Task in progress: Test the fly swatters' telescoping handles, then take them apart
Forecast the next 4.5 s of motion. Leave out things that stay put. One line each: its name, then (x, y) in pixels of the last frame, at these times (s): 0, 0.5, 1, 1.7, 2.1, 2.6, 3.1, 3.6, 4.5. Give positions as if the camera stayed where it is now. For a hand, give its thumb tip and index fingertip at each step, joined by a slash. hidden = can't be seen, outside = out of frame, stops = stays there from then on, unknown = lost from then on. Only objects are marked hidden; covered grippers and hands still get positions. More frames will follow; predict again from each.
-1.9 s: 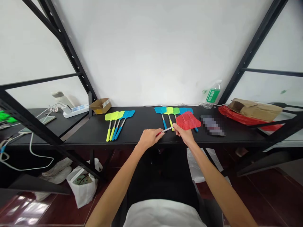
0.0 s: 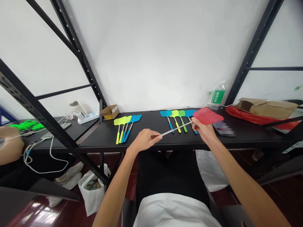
red telescoping fly swatter: (181, 127) (187, 129) (187, 133) stops
left hand: (162, 136)/(159, 144) (161, 137)/(161, 139) (168, 140)/(166, 141) (167, 138)/(166, 145) (169, 140)/(168, 141) (168, 139)/(165, 145) (170, 142)/(166, 145) stops
right hand: (192, 118)/(193, 122) (187, 119)/(181, 127) (180, 124)/(186, 142) (178, 126)/(188, 143) (178, 126)/(187, 143) (177, 127)/(187, 144) stops

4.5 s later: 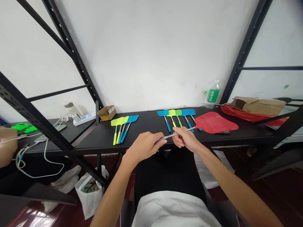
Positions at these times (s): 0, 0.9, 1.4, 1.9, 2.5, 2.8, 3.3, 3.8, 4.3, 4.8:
red telescoping fly swatter: (183, 132) (178, 136) (176, 136) (177, 134) (179, 133) (179, 133) (173, 132) stops
left hand: (166, 140)/(162, 143) (168, 133)/(165, 151) (166, 133)/(160, 148) (164, 133)/(158, 147) (164, 133)/(158, 147) (164, 133)/(158, 145) (161, 133)/(157, 141) stops
right hand: (172, 128)/(182, 143) (174, 127)/(181, 149) (175, 128)/(183, 148) (178, 126)/(187, 145) (181, 125)/(191, 145) (180, 125)/(190, 143) (173, 127)/(181, 140) stops

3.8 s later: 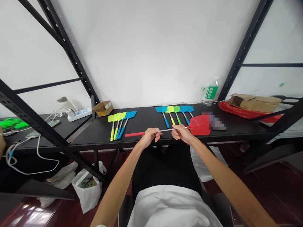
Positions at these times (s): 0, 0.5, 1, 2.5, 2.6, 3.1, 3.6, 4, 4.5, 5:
right hand: (172, 124)/(178, 136) (172, 125)/(180, 135) (172, 125)/(179, 135) (172, 124)/(177, 138) (171, 125)/(176, 139) (173, 126)/(180, 135) (174, 125)/(181, 134) (175, 123)/(182, 133) stops

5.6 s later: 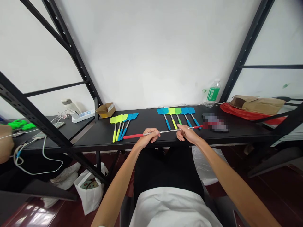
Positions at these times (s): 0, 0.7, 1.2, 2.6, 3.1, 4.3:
left hand: (159, 132)/(159, 137) (159, 130)/(159, 138) (159, 130)/(156, 138) (159, 130)/(155, 138) (159, 130)/(155, 138) (155, 128)/(149, 136)
right hand: (177, 124)/(182, 138) (177, 124)/(182, 137) (177, 124)/(182, 137) (176, 124)/(182, 137) (177, 124)/(182, 136) (182, 123)/(189, 133)

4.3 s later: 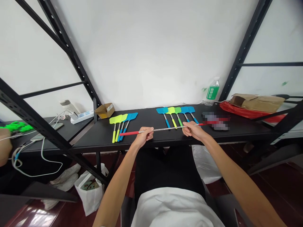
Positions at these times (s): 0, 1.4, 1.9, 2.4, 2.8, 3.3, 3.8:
left hand: (155, 128)/(149, 136) (148, 127)/(145, 135) stops

